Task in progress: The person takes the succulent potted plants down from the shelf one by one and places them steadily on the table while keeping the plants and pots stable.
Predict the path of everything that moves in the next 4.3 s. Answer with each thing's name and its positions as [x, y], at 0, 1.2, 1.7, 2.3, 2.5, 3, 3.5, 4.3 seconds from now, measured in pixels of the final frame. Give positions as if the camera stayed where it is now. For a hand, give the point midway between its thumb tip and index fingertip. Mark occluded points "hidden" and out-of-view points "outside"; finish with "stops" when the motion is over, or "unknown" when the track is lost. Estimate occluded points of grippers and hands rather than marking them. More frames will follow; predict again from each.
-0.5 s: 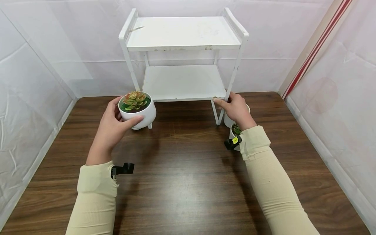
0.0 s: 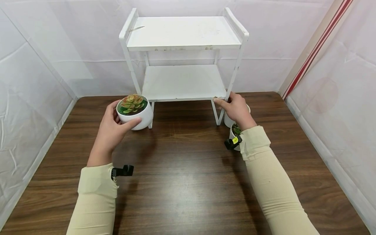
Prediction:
reddish-green succulent in round white pot: [135, 112] [128, 123] [126, 128] [127, 133] [128, 134] [129, 136] stops
left hand: [135, 109] [128, 120] [126, 125] [126, 130] [127, 132] [128, 134] stops

